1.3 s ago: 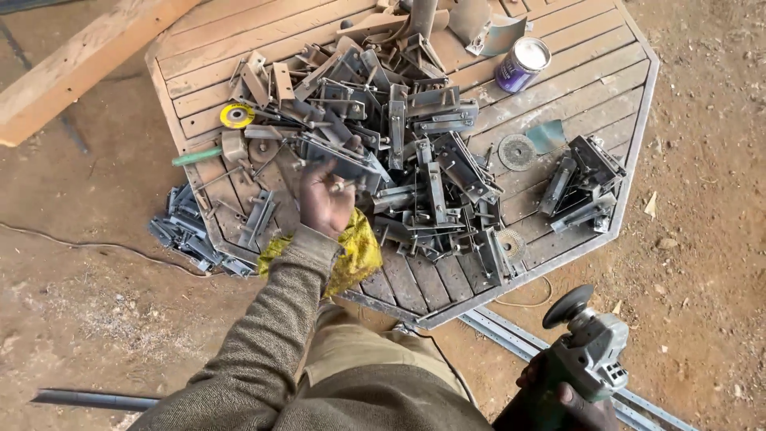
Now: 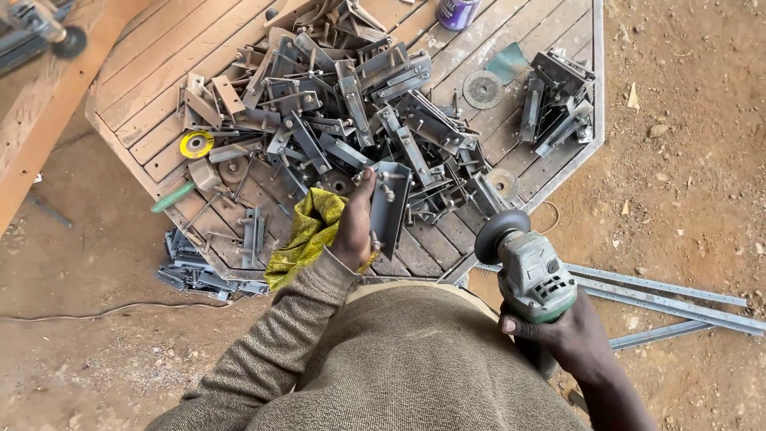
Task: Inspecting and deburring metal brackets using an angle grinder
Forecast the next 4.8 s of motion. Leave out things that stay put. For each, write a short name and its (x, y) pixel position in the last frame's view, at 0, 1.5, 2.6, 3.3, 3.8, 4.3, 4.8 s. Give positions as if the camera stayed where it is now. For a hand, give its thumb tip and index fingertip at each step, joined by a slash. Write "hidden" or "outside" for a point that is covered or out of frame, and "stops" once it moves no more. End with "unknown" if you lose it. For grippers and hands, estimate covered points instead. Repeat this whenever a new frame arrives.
green and grey angle grinder: (530, 280) (562, 288) (571, 291) (583, 303) (576, 301) (569, 297) (574, 304)
grey steel angle bracket with bolts: (389, 208) (462, 266) (461, 265) (468, 271) (450, 263) (441, 246) (440, 244)
left hand: (369, 177)/(377, 169) (488, 281)/(464, 256) (486, 285)/(463, 256) (497, 293)/(475, 261) (490, 287)/(469, 267) (483, 282)/(481, 291) (488, 290)/(481, 293)
right hand: (500, 327)/(513, 290) (547, 345)/(550, 295) (549, 352)/(544, 307) (579, 370)/(551, 330) (572, 360)/(548, 317) (564, 357)/(547, 310) (574, 364)/(555, 323)

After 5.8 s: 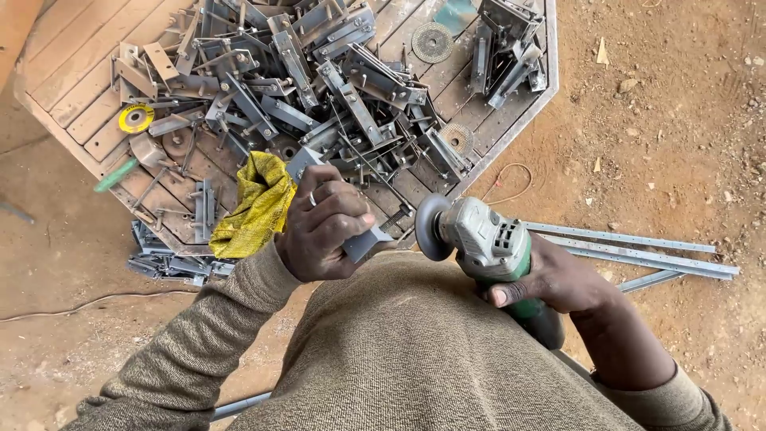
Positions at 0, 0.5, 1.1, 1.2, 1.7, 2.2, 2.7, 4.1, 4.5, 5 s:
green and grey angle grinder: (486, 243) (482, 235) (482, 231) (482, 230) (484, 226) (479, 217) (479, 217) (463, 221) (465, 216) (479, 203)
grey steel angle bracket with bolts: (339, 206) (337, 198) (347, 193) (349, 194) (349, 190) (347, 180) (338, 145) (338, 129) (341, 136) (335, 149)
left hand: (387, 239)/(370, 230) (364, 207)/(344, 185) (300, 138)/(334, 154) (301, 136)/(334, 152) (302, 131)/(332, 147) (304, 126)/(334, 140) (266, 107)/(309, 113) (267, 77)/(312, 86) (269, 88)/(312, 98) (300, 115)/(325, 123)
right hand: (487, 303)/(469, 273) (478, 287)/(465, 264) (464, 286)/(465, 235) (464, 286)/(464, 235) (463, 287)/(466, 230) (458, 274)/(463, 227) (462, 268)/(463, 221) (451, 284)/(447, 226) (452, 277)/(452, 226) (458, 258)/(464, 218)

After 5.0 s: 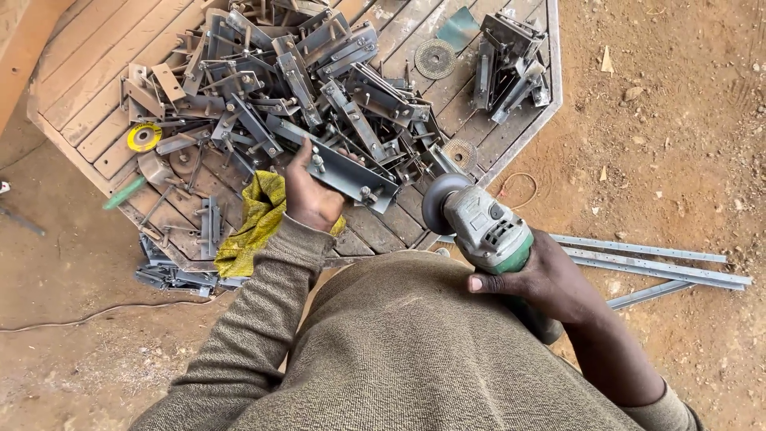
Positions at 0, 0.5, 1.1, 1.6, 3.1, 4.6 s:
green and grey angle grinder: (486, 230) (487, 237) (496, 254) (502, 253) (470, 250) (479, 271)
grey steel angle bracket with bolts: hidden hidden (367, 182) (353, 198) (376, 218) (386, 239)
left hand: (308, 138)/(332, 145) (330, 193)/(301, 182) (365, 192)/(361, 175) (345, 165)/(342, 165) (374, 202)/(381, 197) (375, 230)/(388, 220)
right hand: (464, 286)/(471, 244) (464, 293)/(471, 253) (477, 307)/(487, 263) (478, 305)/(488, 266) (453, 307)/(465, 262) (456, 338)/(460, 279)

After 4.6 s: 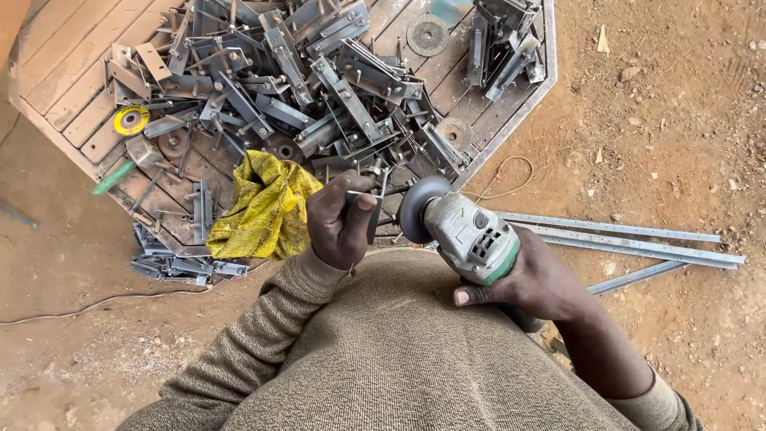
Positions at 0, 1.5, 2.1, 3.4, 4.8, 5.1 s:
green and grey angle grinder: (469, 237) (476, 234) (469, 230) (498, 217) (470, 219) (464, 223)
grey steel angle bracket with bolts: (375, 206) (372, 214) (373, 200) (399, 192) (346, 173) (345, 182)
left hand: (362, 195)/(377, 188) (342, 175)/(367, 181) (341, 153)/(364, 164) (372, 143)/(396, 167) (316, 139)/(328, 141) (314, 146)/(328, 160)
right hand: (446, 303)/(451, 247) (453, 298)/(459, 240) (454, 290)/(450, 234) (487, 286)/(473, 232) (447, 273)/(469, 236) (438, 273)/(465, 241)

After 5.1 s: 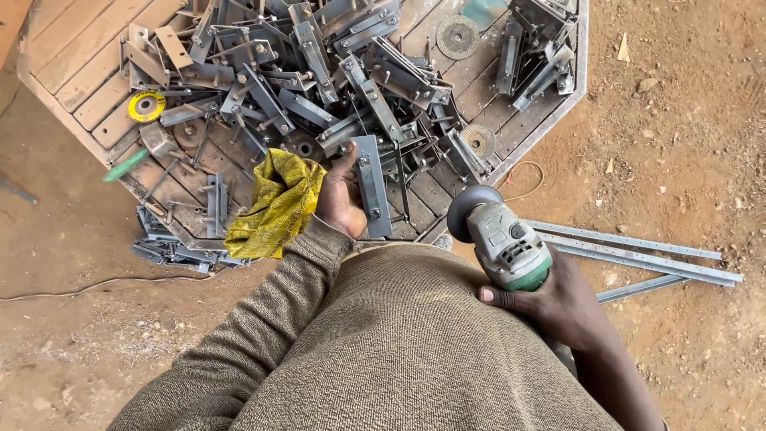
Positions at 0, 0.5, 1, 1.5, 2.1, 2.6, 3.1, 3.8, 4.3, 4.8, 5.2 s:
green and grey angle grinder: (506, 245) (499, 245) (498, 235) (503, 228) (514, 225) (519, 230) (519, 226) (496, 247) (512, 251) (526, 251) (516, 258)
grey steel angle bracket with bolts: (372, 187) (374, 191) (373, 189) (359, 179) (374, 175) (369, 169) (399, 158) (414, 184) (436, 178) (427, 161) (435, 168)
left hand: (345, 149)/(356, 162) (339, 154)/(343, 166) (341, 152)/(369, 160) (340, 152)/(373, 160) (358, 152)/(384, 161) (371, 147)/(358, 144) (403, 151)/(391, 138) (406, 155)/(407, 153) (423, 159)/(431, 158) (412, 141)/(410, 124) (431, 151)/(426, 133)
right hand: (478, 297)/(503, 263) (465, 293)/(494, 260) (466, 283)/(494, 250) (478, 280)/(503, 244) (487, 275)/(509, 240) (491, 279)/(513, 244) (493, 287)/(507, 238) (482, 311)/(480, 251) (498, 311)/(492, 255) (513, 324)/(502, 260) (511, 329)/(499, 260)

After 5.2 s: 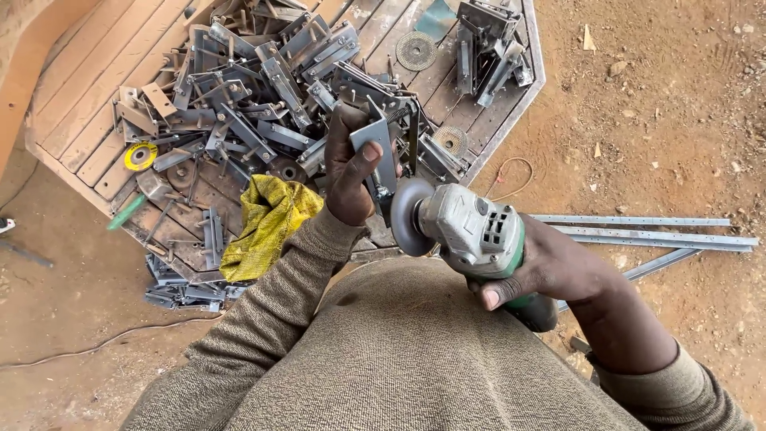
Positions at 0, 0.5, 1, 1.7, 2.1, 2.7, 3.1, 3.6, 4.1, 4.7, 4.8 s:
green and grey angle grinder: (472, 232) (468, 245) (479, 249) (459, 263) (473, 252) (468, 247) (486, 241) (519, 225) (534, 218) (531, 210) (527, 212)
grey steel angle bracket with bolts: (378, 159) (390, 168) (371, 159) (379, 166) (390, 167) (390, 152) (393, 131) (445, 143) (452, 143) (432, 138) (432, 145)
left hand: (369, 143)/(367, 130) (384, 159)/(387, 149) (356, 141)/(357, 125) (362, 150)/(368, 136) (377, 157)/(379, 145) (381, 132)/(375, 124) (374, 86)/(378, 82) (452, 80)/(428, 110) (455, 89)/(428, 117) (433, 83)/(407, 109) (428, 88)/(405, 114)
right hand: (474, 298)/(460, 238) (471, 309)/(456, 244) (476, 321)/(458, 251) (468, 324)/(446, 249) (476, 326)/(449, 248) (478, 313)/(446, 234) (489, 299)/(471, 235) (502, 282)/(529, 233) (519, 269)/(548, 218) (518, 261)/(550, 214) (515, 258)/(546, 210)

